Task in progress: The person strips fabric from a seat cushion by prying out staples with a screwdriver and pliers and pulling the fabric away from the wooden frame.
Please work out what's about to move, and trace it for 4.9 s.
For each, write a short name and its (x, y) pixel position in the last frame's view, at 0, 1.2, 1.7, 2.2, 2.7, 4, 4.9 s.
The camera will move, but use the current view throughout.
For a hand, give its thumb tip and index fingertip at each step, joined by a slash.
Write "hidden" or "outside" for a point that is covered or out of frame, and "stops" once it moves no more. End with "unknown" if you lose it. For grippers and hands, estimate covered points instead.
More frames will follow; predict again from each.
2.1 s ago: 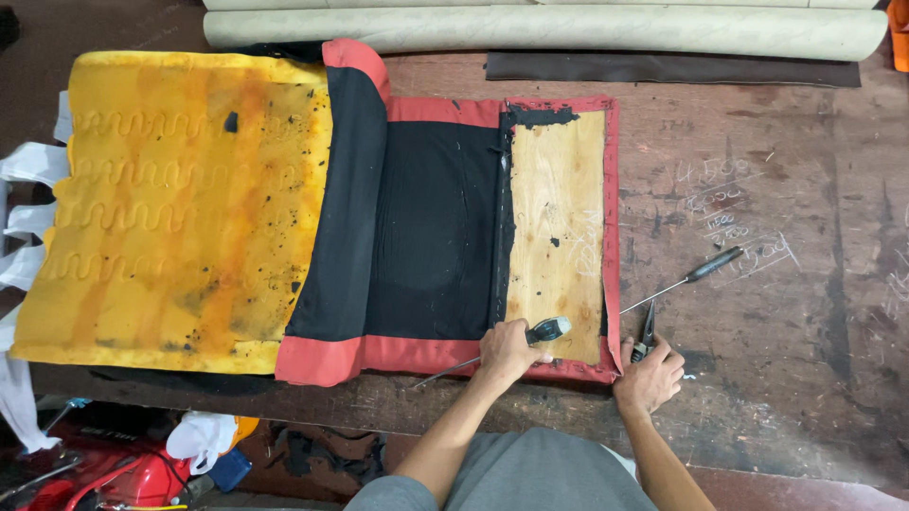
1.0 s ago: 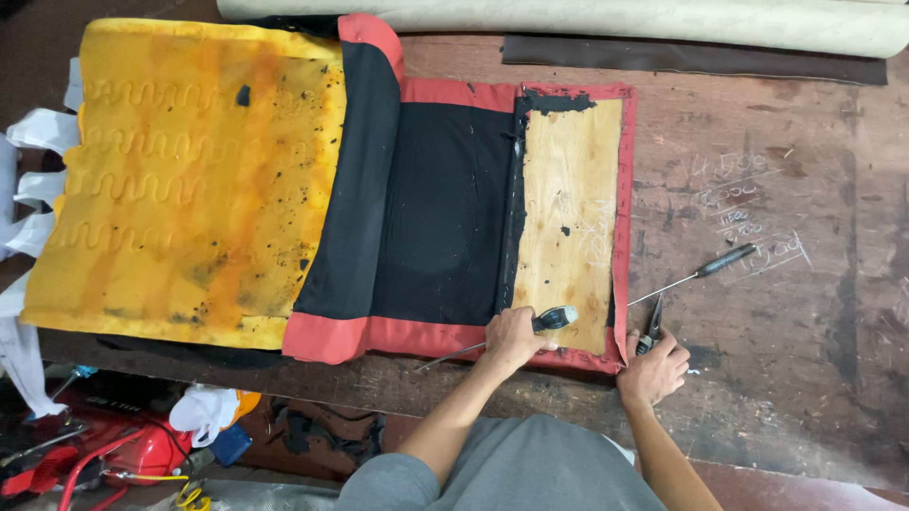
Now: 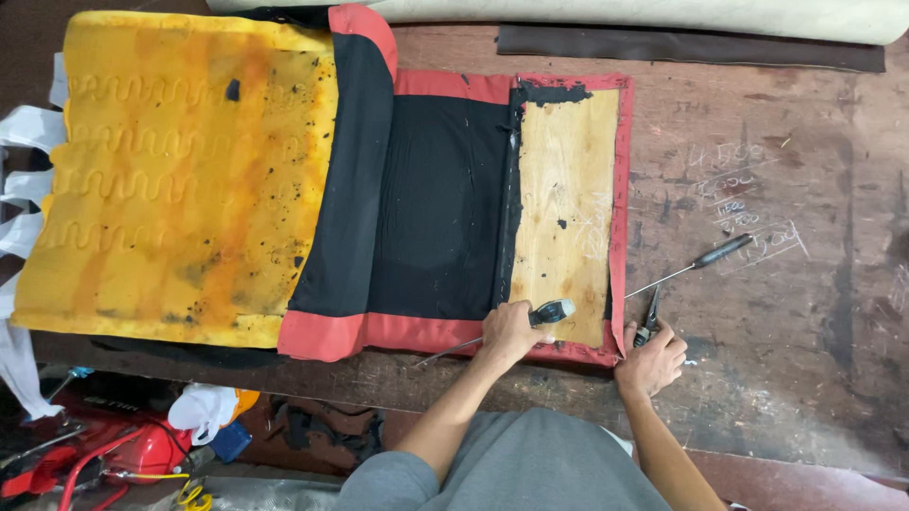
screwdriver with blue and black handle: (525, 321) (527, 321) (529, 326) (485, 318) (495, 326) (510, 324) (510, 323)
needle-nose pliers: (646, 328) (647, 329) (667, 353) (635, 365) (585, 381) (590, 380) (610, 400)
left hand: (551, 341)/(528, 321) (551, 341)/(529, 321) (543, 336)/(530, 321) (505, 322)/(492, 314) (510, 333)/(501, 324) (528, 325)/(514, 317) (528, 326)/(513, 313)
right hand: (630, 326)/(661, 323) (629, 326)/(661, 323) (671, 334)/(668, 329) (625, 377)/(622, 345) (589, 401)/(584, 368) (606, 405)/(590, 365) (605, 420)/(597, 412)

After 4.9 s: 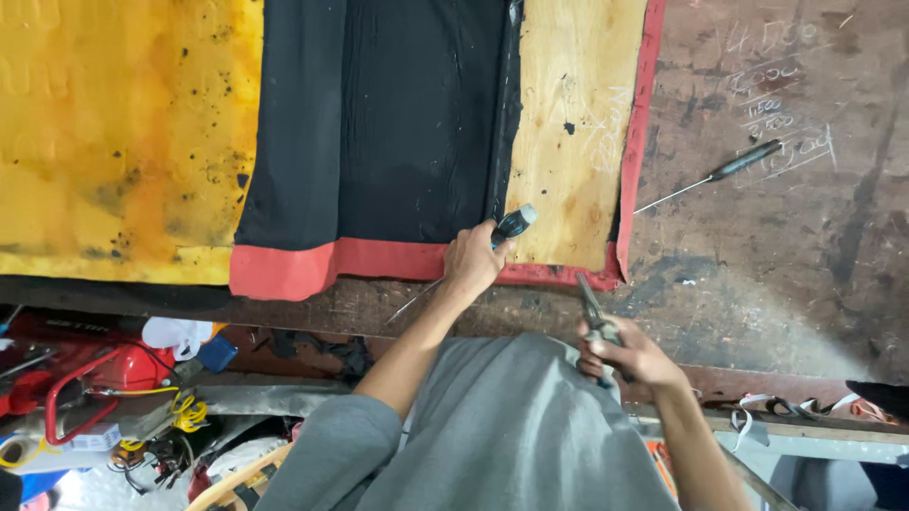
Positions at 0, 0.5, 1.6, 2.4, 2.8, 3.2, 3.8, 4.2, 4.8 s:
needle-nose pliers: (598, 325) (588, 328) (588, 325) (593, 321) (605, 344) (596, 332) (595, 328) (597, 324) (617, 332)
right hand: (592, 345)/(583, 336) (581, 347)/(584, 323) (585, 334)/(567, 325) (595, 335)/(603, 319) (589, 362)/(597, 339) (580, 346)/(576, 335) (589, 334)/(566, 328) (590, 336)/(602, 333) (611, 347)/(623, 329)

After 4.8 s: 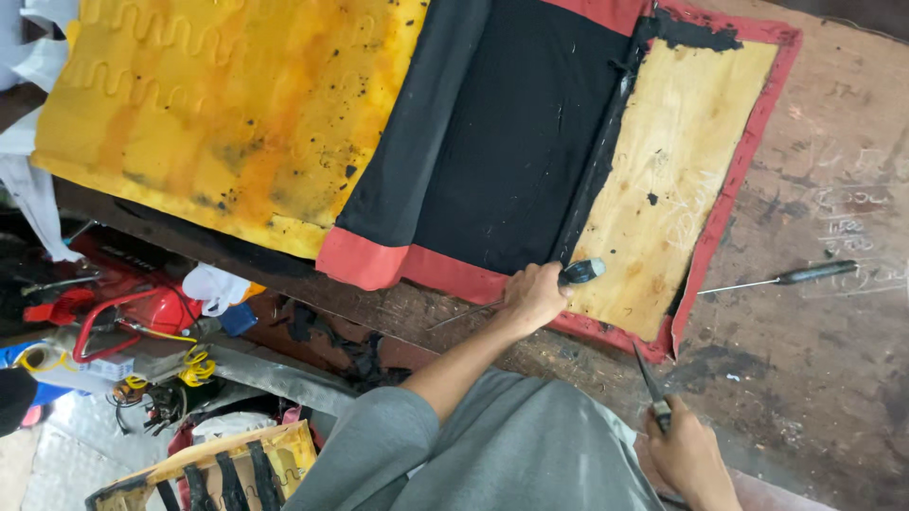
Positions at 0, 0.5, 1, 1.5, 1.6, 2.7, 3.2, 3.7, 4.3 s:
screwdriver with blue and black handle: (555, 281) (557, 288) (564, 302) (565, 301) (566, 301) (567, 300) (566, 305) (566, 305) (559, 301)
needle-nose pliers: (659, 405) (679, 467) (623, 383) (613, 384) (609, 383) (602, 382) (603, 386) (608, 363) (611, 395)
left hand: (567, 287)/(556, 276) (573, 298)/(560, 282) (584, 320)/(568, 298) (583, 318)/(568, 297) (584, 318)/(570, 296) (587, 323)/(571, 293) (585, 323)/(569, 297) (585, 324)/(570, 293) (582, 316)/(566, 296)
right hand: (650, 418)/(665, 402) (665, 478)/(677, 456) (610, 402)/(621, 379) (599, 399)/(604, 377) (596, 396)/(603, 377) (584, 383)/(586, 396) (590, 384)/(584, 395) (605, 370)/(619, 363) (597, 404)/(606, 390)

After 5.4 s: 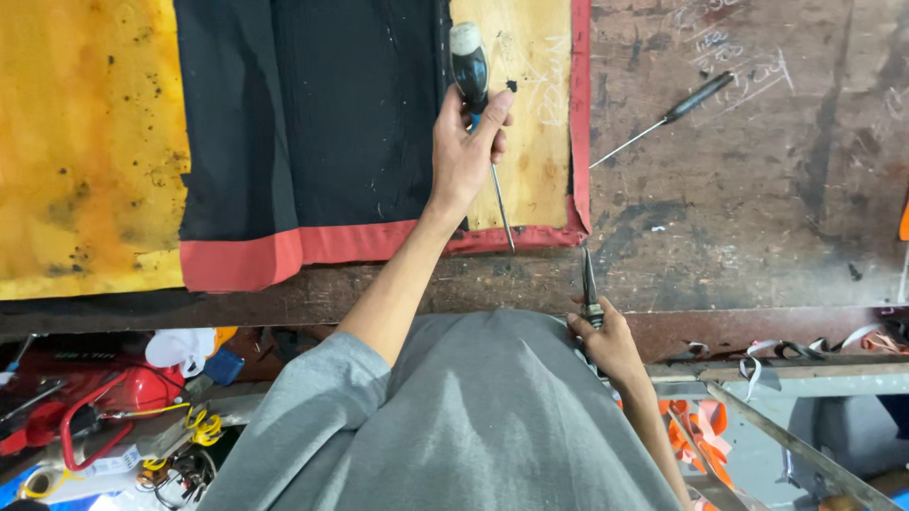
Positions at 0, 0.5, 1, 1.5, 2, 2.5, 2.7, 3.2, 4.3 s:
screwdriver with blue and black handle: (477, 121) (488, 139) (521, 204) (527, 198) (546, 150) (543, 153) (543, 167) (549, 180) (563, 189)
needle-nose pliers: (592, 305) (607, 307) (631, 201) (599, 152) (600, 159) (609, 165) (596, 175) (597, 167) (645, 215)
left hand: (506, 102)/(496, 103) (516, 120)/(506, 125) (537, 209)/(522, 208) (538, 201)/(524, 198) (564, 152)/(546, 144) (552, 156)/(544, 154) (573, 173)/(549, 168) (590, 179)/(545, 180) (599, 196)/(578, 179)
right hand: (571, 318)/(574, 303) (590, 316)/(591, 305) (596, 224)/(619, 212) (580, 177)/(587, 156) (578, 180)/(581, 162) (596, 179)/(600, 161) (609, 197)/(603, 166) (612, 208)/(612, 167) (647, 235)/(636, 235)

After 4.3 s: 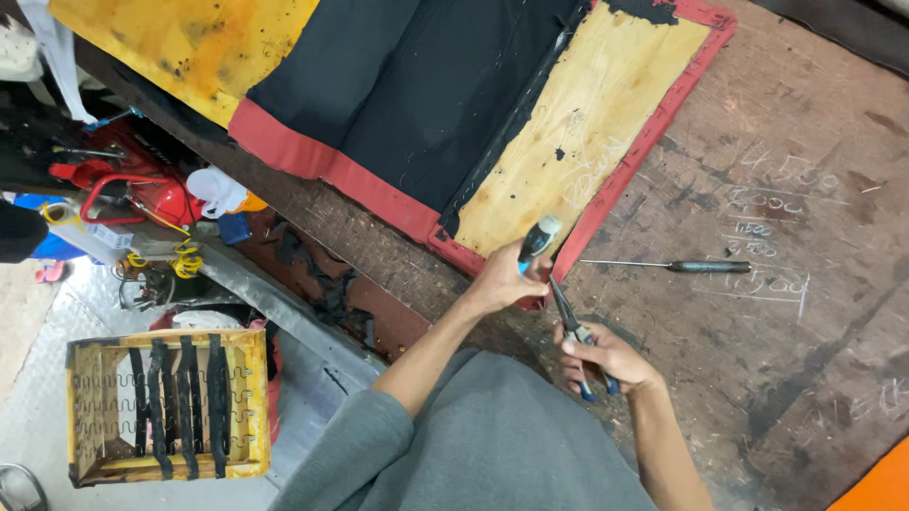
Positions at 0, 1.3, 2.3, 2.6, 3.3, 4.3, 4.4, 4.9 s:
screwdriver with blue and black handle: (524, 264) (512, 307) (804, 336) (837, 348) outside outside outside outside
needle-nose pliers: (575, 332) (553, 371) (657, 386) (653, 392) (678, 389) outside outside (676, 413)
left hand: (549, 289)/(542, 265) (482, 335)/(487, 320) (648, 349)/(673, 337) (649, 356)/(672, 338) (715, 327)/(682, 322) (687, 337)/(700, 328) (688, 336)/(704, 327) (673, 340)/(683, 335)
right hand: (563, 347)/(559, 344) (553, 404)/(536, 374) (638, 382)/(645, 368) (633, 384)/(638, 373) (646, 400)/(716, 361) (745, 473)/(848, 496) (732, 462)/(835, 479) (645, 420)/(718, 410)

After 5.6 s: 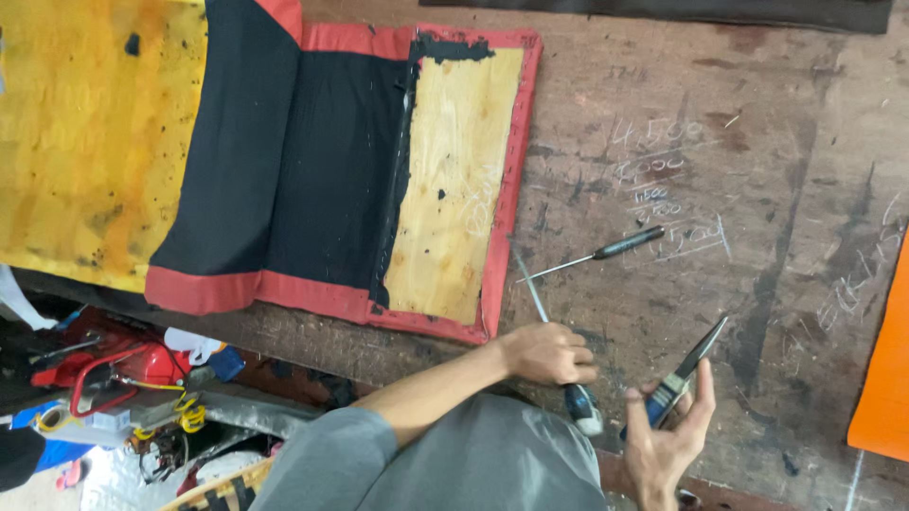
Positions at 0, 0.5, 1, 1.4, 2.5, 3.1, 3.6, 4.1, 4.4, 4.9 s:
seat cushion with red and black fabric, yellow foam and wooden panel: (249, 159) (249, 159) (249, 159) (249, 159) (249, 159) (251, 173) (271, 220) (317, 243) (328, 236) (306, 261)
screwdriver with blue and black handle: (564, 366) (580, 381) (583, 403) stops
needle-nose pliers: (673, 383) (701, 368) (670, 352) (677, 353) (655, 347) (648, 354) (699, 296) (733, 312) (719, 358) (596, 435)
screwdriver with slim black handle: (598, 254) (598, 254) (592, 244) (593, 232) (561, 279) (491, 288) (489, 369) (448, 439) (423, 419) (484, 429)
left hand: (577, 373)/(580, 370) (597, 406)/(600, 396) (583, 249)/(583, 228) (600, 234)/(601, 215) (579, 271)/(575, 258) (509, 254)/(504, 246) (506, 330)/(502, 320) (461, 424)/(465, 406) (444, 405)/(446, 395) (548, 428)/(534, 420)
right hand: (638, 392)/(714, 365) (673, 388)/(713, 343) (647, 376)/(679, 326) (657, 374)/(690, 330) (631, 361)/(660, 321) (618, 360)/(664, 320) (668, 310)/(714, 278) (696, 319)/(745, 301) (688, 360)/(729, 345) (568, 442)/(603, 415)

